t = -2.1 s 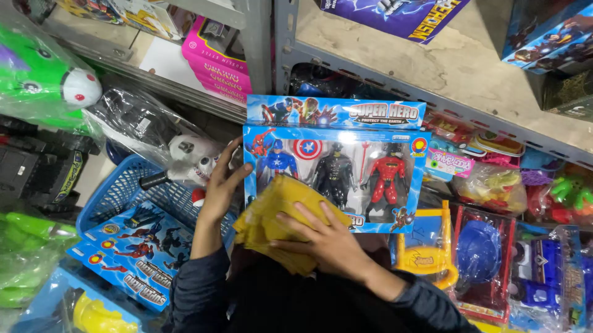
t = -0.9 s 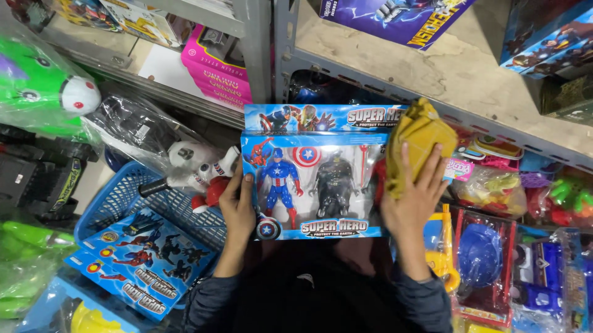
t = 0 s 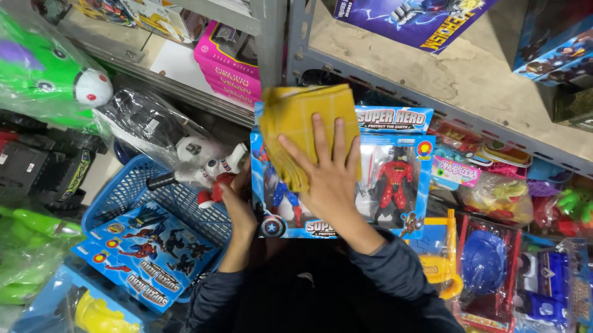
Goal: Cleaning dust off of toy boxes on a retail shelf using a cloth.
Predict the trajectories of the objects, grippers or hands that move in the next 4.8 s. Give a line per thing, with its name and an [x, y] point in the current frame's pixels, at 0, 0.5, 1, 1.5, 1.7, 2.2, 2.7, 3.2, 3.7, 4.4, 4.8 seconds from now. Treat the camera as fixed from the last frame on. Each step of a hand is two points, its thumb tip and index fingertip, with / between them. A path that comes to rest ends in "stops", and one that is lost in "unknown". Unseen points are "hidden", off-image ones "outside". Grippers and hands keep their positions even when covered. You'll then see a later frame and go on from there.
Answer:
yellow cloth: [309, 130] [404, 178] [489, 175] [541, 154] [543, 108] [449, 143] [439, 146] [427, 157] [417, 171] [501, 77] [427, 167]
blue Super Hero figure box: [343, 173] [329, 169] [335, 152] [379, 134] [379, 148] [354, 136] [356, 118] [354, 117] [357, 119] [363, 120] [361, 123]
left hand: [223, 181]/[250, 159] [254, 174]/[240, 157] [242, 191]/[238, 176] [282, 203]/[253, 168] [283, 216]/[283, 160] [301, 192]/[284, 153] [298, 180]/[276, 144] [295, 178]/[274, 145] [294, 178]/[276, 149] [297, 181]/[283, 152] [297, 181]/[282, 151]
right hand: [289, 174]/[281, 136] [381, 218]/[380, 178] [491, 220]/[485, 179] [499, 177]/[488, 148] [502, 150]/[492, 132] [414, 176]/[414, 175] [404, 176]/[406, 174] [392, 182]/[398, 173] [386, 198]/[387, 191] [421, 157]/[420, 154] [393, 190]/[397, 183]

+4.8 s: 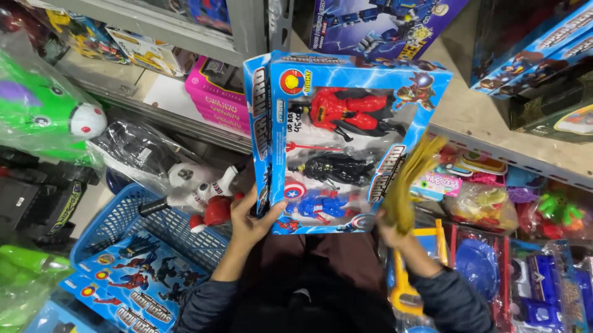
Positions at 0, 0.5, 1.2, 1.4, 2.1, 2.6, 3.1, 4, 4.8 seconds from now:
yellow cloth: [410, 183] [400, 199] [429, 173] [475, 146] [417, 132] [448, 156] [438, 170] [427, 186] [445, 178]
blue Super Hero figure box: [341, 144] [342, 143] [301, 120] [332, 158] [321, 181] [325, 166] [327, 165] [326, 163] [332, 158]
left hand: [284, 202]/[268, 174] [283, 201]/[267, 173] [289, 206]/[256, 174] [210, 185]/[227, 145] [252, 197]/[247, 189] [260, 195]/[243, 167] [263, 191]/[247, 167] [262, 190]/[244, 166] [241, 182]/[236, 153]
right hand: [379, 207]/[382, 200] [375, 219]/[376, 213] [393, 206]/[415, 180] [454, 186]/[475, 152] [417, 170]/[421, 144] [415, 200]/[413, 194] [413, 203]/[416, 188] [401, 215]/[411, 202] [418, 200]/[425, 182]

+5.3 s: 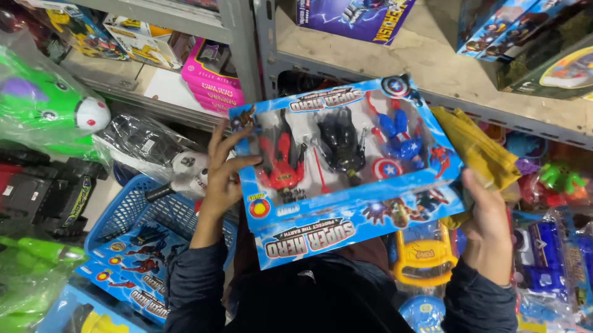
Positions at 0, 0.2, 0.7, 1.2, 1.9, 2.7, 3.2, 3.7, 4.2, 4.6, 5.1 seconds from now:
yellow cloth: [477, 153] [488, 146] [456, 150] [350, 116] [354, 184] [436, 154] [454, 150] [475, 170] outside outside outside
blue Super Hero figure box: [345, 168] [353, 182] [340, 157] [341, 155] [332, 152] [445, 101] [457, 94] [535, 28] outside outside outside
left hand: [264, 173]/[257, 157] [269, 176]/[257, 157] [249, 170]/[241, 150] [237, 171]/[249, 151] [256, 185]/[255, 169] [376, 194]/[353, 154] [425, 197]/[395, 149] [449, 135]/[453, 95] [482, 86]/[488, 31] [510, 40]/outside [517, 24]/outside
right hand: [467, 174]/[459, 162] [489, 175]/[484, 155] [407, 172]/[447, 154] [311, 156]/[313, 128] [319, 209]/[322, 183] [381, 190]/[421, 164] [406, 188]/[435, 152] [473, 178]/[516, 156] outside outside outside

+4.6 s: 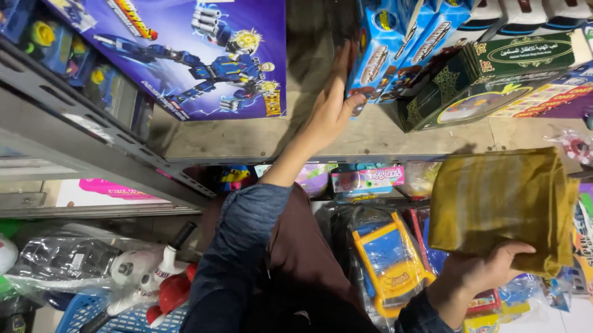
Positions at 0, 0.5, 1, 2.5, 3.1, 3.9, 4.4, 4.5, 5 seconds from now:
yellow cloth: [502, 208] [498, 206] [442, 194] outside outside [173, 310] [340, 243] [341, 241] [305, 219]
blue Super Hero figure box: [378, 48] [376, 48] [345, 62] stops
blue Super Hero figure box: outside outside outside outside outside outside [174, 317] [173, 317] [188, 296]
left hand: [364, 95]/[344, 46] [367, 75]/[351, 26] [342, 117]/[328, 75] outside outside outside outside/[116, 318] outside/[126, 309] [179, 310]/[137, 282]
right hand: [531, 245]/[536, 229] [527, 239]/[540, 229] [465, 220]/[478, 206] outside outside outside/[148, 311] [331, 233]/[326, 230] [347, 238]/[347, 242] [308, 243]/[311, 221]

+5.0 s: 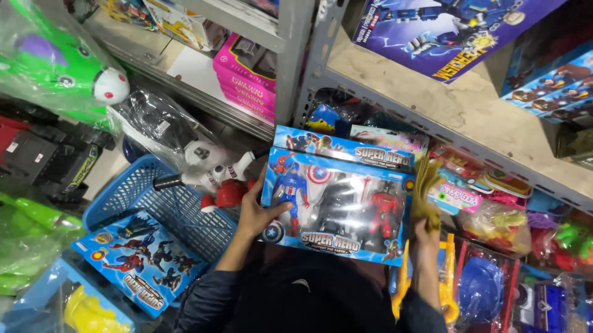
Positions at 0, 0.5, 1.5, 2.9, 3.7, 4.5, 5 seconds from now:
yellow cloth: [425, 194] [417, 216] [412, 225] [418, 186] [411, 221] [411, 194] [395, 221]
left hand: [291, 206]/[267, 165] [293, 199]/[270, 159] [293, 198]/[268, 157] [294, 197]/[270, 157] stops
right hand: [418, 216]/[428, 199] [408, 235]/[417, 213] [404, 244]/[409, 220] [404, 221]/[412, 202] [395, 252]/[406, 222] [398, 227]/[404, 189] [366, 242]/[366, 209]

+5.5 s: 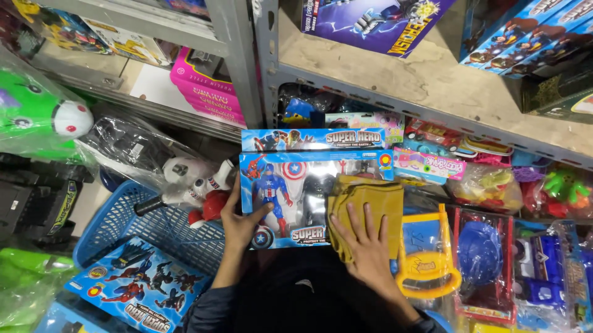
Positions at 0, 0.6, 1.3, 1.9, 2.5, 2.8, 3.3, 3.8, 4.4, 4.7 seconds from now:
yellow cloth: [368, 217] [379, 151] [383, 146] [385, 138] [398, 145] [315, 135] [360, 138] [370, 140] [352, 137] [391, 150]
blue Super Hero figure box: [317, 189] [315, 188] [319, 186] [329, 186] [329, 189] [340, 198] [329, 189] [328, 189] [330, 188] [334, 191]
left hand: [272, 206]/[241, 172] [275, 208]/[242, 174] [281, 205]/[251, 170] [253, 186]/[251, 169] [249, 190]/[248, 174] [268, 190]/[265, 172] [256, 191]/[253, 175] [252, 189]/[249, 174] [259, 186]/[256, 170] [264, 188]/[261, 172]
right hand: [347, 242]/[344, 208] [358, 177]/[355, 148] [362, 173]/[361, 161] [391, 166]/[383, 158] [415, 172]/[402, 164] [334, 169]/[320, 156] [369, 163]/[359, 158] [380, 165]/[369, 158] [357, 168]/[345, 158] [393, 175]/[386, 170]

